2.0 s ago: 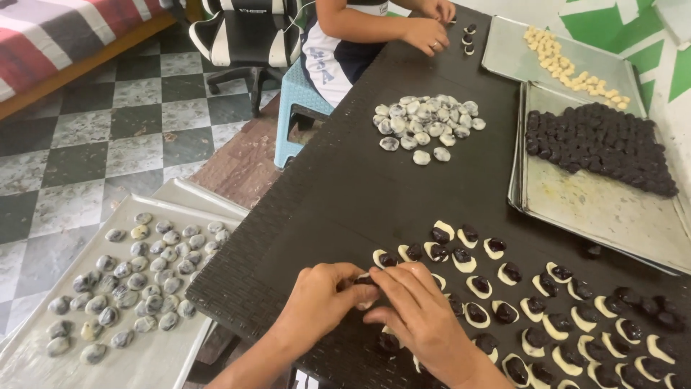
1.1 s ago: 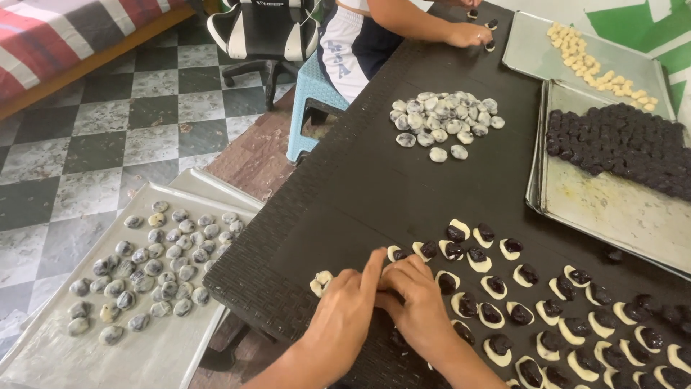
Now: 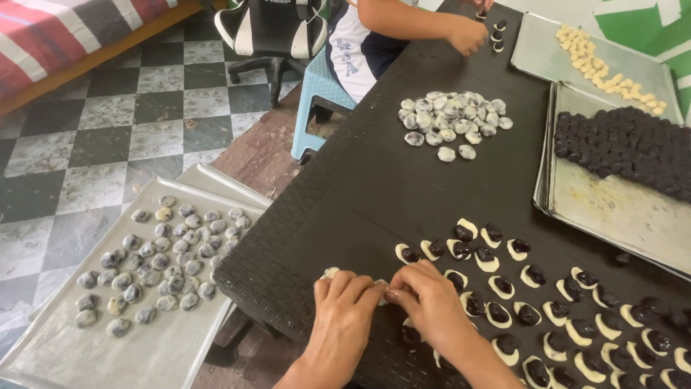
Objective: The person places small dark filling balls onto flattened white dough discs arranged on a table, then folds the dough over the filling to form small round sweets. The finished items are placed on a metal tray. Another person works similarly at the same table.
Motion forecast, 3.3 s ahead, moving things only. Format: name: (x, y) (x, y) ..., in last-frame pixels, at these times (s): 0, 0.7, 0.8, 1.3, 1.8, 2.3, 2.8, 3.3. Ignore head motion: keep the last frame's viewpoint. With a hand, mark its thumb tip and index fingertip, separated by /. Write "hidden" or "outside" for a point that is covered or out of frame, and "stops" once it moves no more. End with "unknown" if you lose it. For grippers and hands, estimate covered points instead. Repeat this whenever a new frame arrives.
white dough piece with dark filling: (411, 333) (411, 333) (411, 333) (420, 333) (410, 330) (403, 342) (397, 340) (391, 337)
left hand: (372, 295)/(381, 289) (396, 300)/(395, 286) (405, 323)/(405, 296) (421, 341)/(419, 327) (407, 329)/(411, 314) (403, 323)/(402, 332) (390, 341)/(400, 305) (383, 340)/(387, 326)
right hand: (387, 292)/(392, 298) (427, 282)/(417, 265) (425, 314)/(415, 302) (431, 344)/(424, 325) (432, 348)/(440, 322) (420, 356)/(429, 338) (397, 336)/(404, 335) (389, 339)/(395, 342)

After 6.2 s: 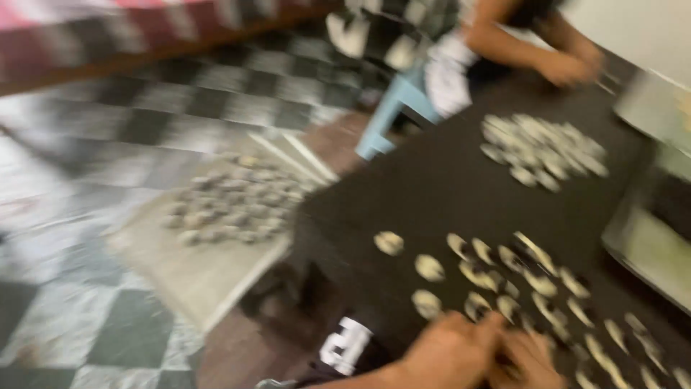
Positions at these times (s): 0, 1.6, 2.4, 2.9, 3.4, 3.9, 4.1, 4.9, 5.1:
white dough piece with dark filling: (477, 307) (477, 307) (477, 307) (477, 307) (477, 307) (477, 307) (467, 292) (463, 275) (471, 266)

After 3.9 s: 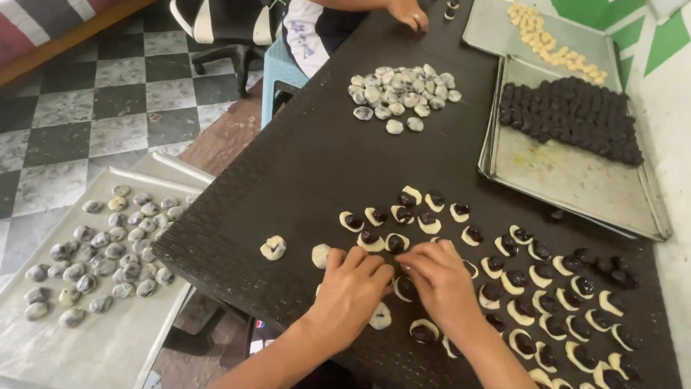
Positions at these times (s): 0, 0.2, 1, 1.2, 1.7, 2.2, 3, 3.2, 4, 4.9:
white dough piece with dark filling: (405, 287) (395, 278) (381, 268) (383, 261) (383, 274) (373, 274) (383, 273) (374, 271) stops
white dough piece with dark filling: hidden hidden hidden hidden hidden hidden (400, 279) (402, 279) (411, 281) (418, 276)
left hand: (382, 280)/(382, 282) (383, 272)/(384, 275) (374, 271)/(361, 282) (395, 266)/(384, 278) (380, 264)/(384, 268) (360, 271)/(358, 260) (366, 268)/(373, 269) (350, 258)/(350, 245) (402, 283)/(402, 287) (421, 285)/(411, 291)
right hand: (401, 267)/(396, 256) (396, 260)/(393, 271) (381, 279)/(386, 258) (384, 268)/(389, 250) (382, 277)/(387, 267) (378, 285)/(382, 257) (390, 244)/(384, 227) (352, 233)/(355, 198) (419, 277)/(411, 274) (414, 296)/(428, 267)

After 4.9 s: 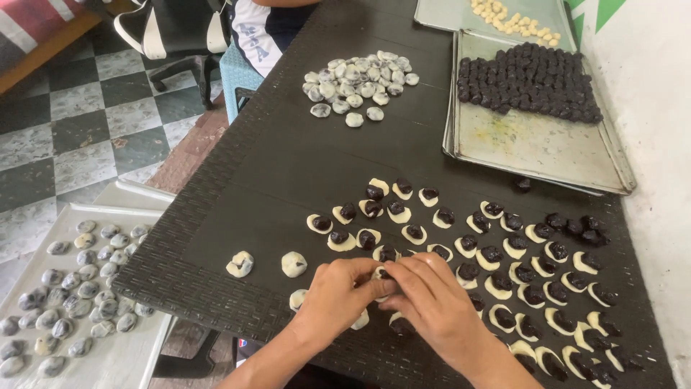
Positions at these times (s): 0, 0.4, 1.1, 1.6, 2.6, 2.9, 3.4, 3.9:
white dough piece with dark filling: (382, 274) (389, 281) (382, 289) stops
white dough piece with dark filling: (320, 224) (320, 224) (320, 224) (320, 224) (322, 224) (320, 226) (319, 229) (288, 206)
left hand: (389, 283)/(380, 291) (384, 268)/(391, 266) (367, 286)/(377, 266) (368, 282)/(370, 288) (314, 227)/(316, 208) (313, 227)/(309, 218) (286, 229)/(302, 219) (286, 202)/(306, 209)
right hand: (378, 297)/(387, 266) (390, 295)/(399, 259) (383, 300)/(384, 281) (377, 292)/(383, 291) (350, 208)/(344, 201) (321, 211)/(325, 218) (314, 231)/(312, 225) (278, 203)/(276, 193)

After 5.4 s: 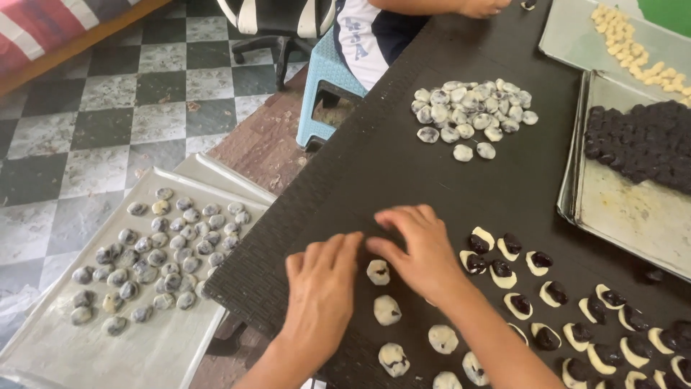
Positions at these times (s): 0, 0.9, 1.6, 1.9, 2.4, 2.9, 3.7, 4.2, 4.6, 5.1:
white dough piece with dark filling: (438, 295) (438, 295) (441, 302) (443, 300) (460, 282) (451, 295) (423, 291) stops
left hand: (348, 267)/(357, 244) (446, 288)/(446, 286) (433, 312)/(431, 292) (433, 309)/(445, 282) (473, 284)/(475, 277) (445, 290)/(458, 296) (398, 292)/(413, 302) (413, 283)/(415, 299) (416, 287)/(421, 281) (434, 276)/(438, 272)
right hand: (367, 247)/(377, 226) (460, 270)/(453, 267) (451, 314)/(455, 288) (463, 304)/(458, 303) (476, 291)/(480, 283) (470, 308)/(475, 304) (426, 303)/(443, 307) (438, 304)/(441, 304) (429, 275)/(436, 282) (459, 226)/(454, 212)

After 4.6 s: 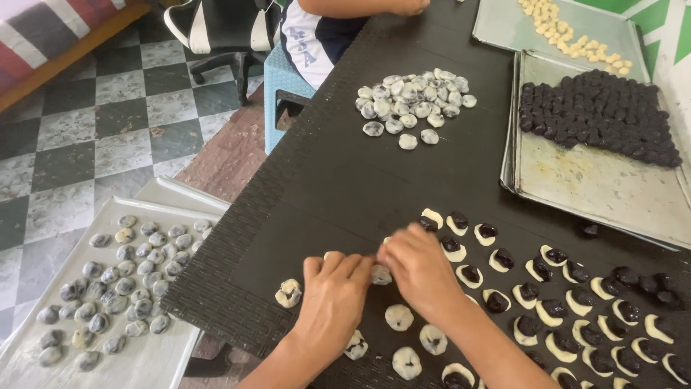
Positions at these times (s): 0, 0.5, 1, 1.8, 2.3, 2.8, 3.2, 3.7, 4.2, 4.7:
white dough piece with dark filling: (387, 241) (387, 241) (396, 251) (390, 238) (390, 230) (377, 254) (375, 239) (372, 238) (369, 238) hidden
left hand: (362, 272)/(367, 266) (378, 259)/(380, 254) (391, 246)/(388, 246) (394, 240)/(382, 251) (384, 219)/(386, 224) (355, 252)/(377, 210) (353, 251)/(368, 244) (327, 225)/(324, 189) (422, 224)/(435, 209) (435, 212)/(432, 210)
right hand: (375, 259)/(383, 265) (400, 210)/(394, 197) (398, 234)/(397, 239) (395, 246)/(404, 223) (400, 236)/(401, 212) (374, 236)/(378, 243) (376, 240)/(384, 244) (332, 210)/(333, 170) (439, 212)/(438, 213) (437, 220)/(441, 209)

